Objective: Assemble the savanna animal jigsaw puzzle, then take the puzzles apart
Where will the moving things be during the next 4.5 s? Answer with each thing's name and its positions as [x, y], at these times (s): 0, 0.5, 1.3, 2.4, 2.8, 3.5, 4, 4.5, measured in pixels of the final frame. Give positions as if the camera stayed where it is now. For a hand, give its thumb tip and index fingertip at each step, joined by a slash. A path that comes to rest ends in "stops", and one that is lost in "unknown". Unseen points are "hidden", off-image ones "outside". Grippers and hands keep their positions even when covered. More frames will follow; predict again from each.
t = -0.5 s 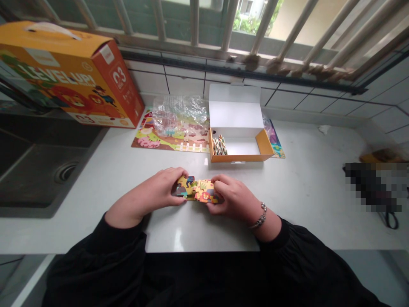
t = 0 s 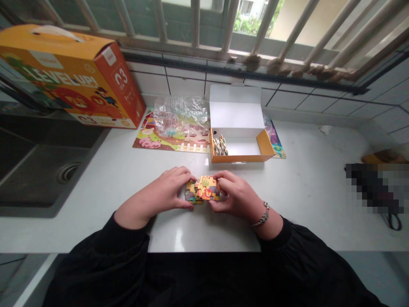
stack of yellow savanna puzzle pieces: [203, 189] [193, 191] [197, 186] [220, 160] [228, 143] [313, 141] stops
small orange box with white lid: [240, 145] [240, 145] [240, 145] [240, 145] [241, 141] [266, 144] [329, 150] [319, 145]
left hand: [193, 206]/[196, 184] [189, 206]/[192, 182] [199, 197]/[196, 183] [202, 186]/[195, 166] [216, 165]/[214, 151] [221, 179]/[226, 161] [218, 180]/[226, 166] [216, 177]/[224, 170]
right hand: [212, 201]/[220, 197] [191, 208]/[199, 193] [194, 200]/[197, 185] [218, 165]/[221, 155] [228, 139]/[228, 134] [252, 161]/[252, 139] [306, 163]/[311, 141] [309, 156]/[312, 136]

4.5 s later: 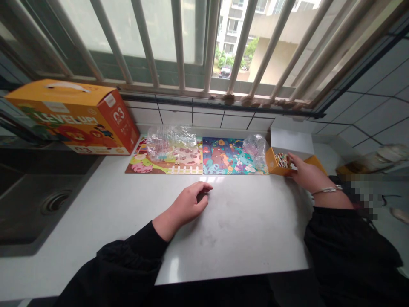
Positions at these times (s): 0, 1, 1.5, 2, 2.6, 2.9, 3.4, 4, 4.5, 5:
clear plastic bag: [255, 148] [255, 148] [255, 146] [287, 130] [295, 145] [298, 150] stops
blue forest animal puzzle: [234, 155] [234, 155] [234, 155] [234, 155] [234, 155] [233, 155] [234, 160] [242, 206] [240, 217] [236, 217]
left hand: [206, 198]/[213, 191] [207, 195]/[211, 192] [206, 193]/[211, 190] [215, 189]/[215, 176] [204, 183]/[204, 169] [193, 176]/[199, 170] [189, 171]/[190, 165] [194, 174]/[197, 168] [206, 186]/[202, 181] [199, 182]/[194, 183]
right hand: [291, 171]/[290, 153] [247, 162]/[247, 162] [258, 161]/[259, 163] [281, 152]/[282, 150] [298, 166]/[310, 153] [234, 168]/[233, 155] [224, 188]/[225, 168] [231, 258]/[227, 224] [226, 272]/[220, 237] [209, 269]/[203, 230]

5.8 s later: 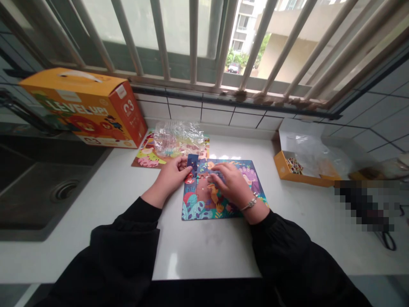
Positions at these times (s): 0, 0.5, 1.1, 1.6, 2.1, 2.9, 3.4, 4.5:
bunch of dark blue puzzle pieces: [192, 163] [190, 160] [193, 163] [211, 172] [217, 174] [217, 175] stops
left hand: [195, 168]/[193, 162] [194, 161]/[188, 161] [196, 164]/[191, 164] [209, 175]/[208, 172] [213, 183]/[210, 181] [215, 184]/[210, 181] [217, 185]/[212, 184] [217, 188]/[215, 186]
right hand: [212, 176]/[210, 173] [222, 173]/[220, 171] [220, 181]/[218, 172] [218, 175]/[217, 170] [223, 170]/[223, 175] [224, 168]/[224, 175] [218, 176]/[220, 178] [220, 174]/[219, 177]

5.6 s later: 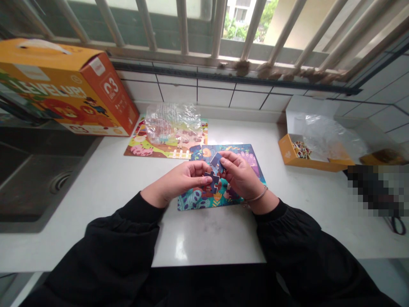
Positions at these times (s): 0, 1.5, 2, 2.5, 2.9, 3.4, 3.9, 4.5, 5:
left hand: [215, 183]/[212, 176] [207, 165]/[208, 152] [200, 159]/[202, 150] [201, 162]/[196, 153] [199, 152]/[193, 149] [202, 154]/[199, 150] [207, 164]/[209, 160] [208, 169]/[209, 162] [200, 182]/[196, 170]
right hand: [220, 159]/[217, 156] [209, 170]/[210, 163] [207, 173]/[219, 177] [207, 176]/[214, 179] [208, 173]/[216, 177] [206, 177]/[205, 173] [210, 167]/[216, 159] [209, 172]/[208, 169] [212, 172]/[212, 171]

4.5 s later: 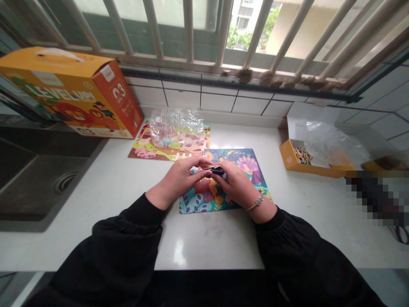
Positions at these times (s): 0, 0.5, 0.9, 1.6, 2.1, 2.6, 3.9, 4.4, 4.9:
bunch of dark blue puzzle pieces: [215, 171] [214, 171] [215, 169] [219, 164] [223, 161] [217, 168] [216, 171] stops
left hand: [210, 173]/[211, 166] [202, 185]/[198, 173] [205, 181]/[200, 176] [206, 169]/[204, 164] [205, 168]/[206, 167] [208, 174]/[208, 173] [206, 174]/[203, 170] [204, 169]/[200, 167] [205, 175]/[207, 169]
right hand: [212, 175]/[210, 173] [214, 176]/[214, 174] [213, 173]/[215, 174] [213, 171]/[215, 162] [219, 165]/[218, 162] [219, 174]/[214, 170] [215, 180]/[212, 175] [216, 175]/[215, 167] [218, 180]/[213, 175]

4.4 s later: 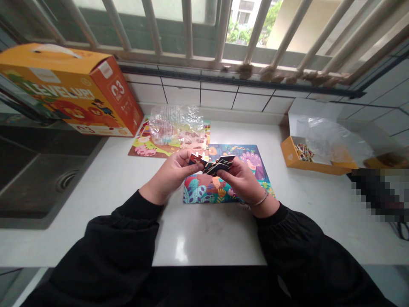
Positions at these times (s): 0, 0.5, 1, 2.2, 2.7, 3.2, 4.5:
left hand: [204, 166]/[199, 164] [205, 172]/[206, 166] [207, 167]/[199, 166] [209, 170]/[204, 161] [207, 162]/[203, 162] [203, 169]/[210, 157] [195, 197]/[192, 178]

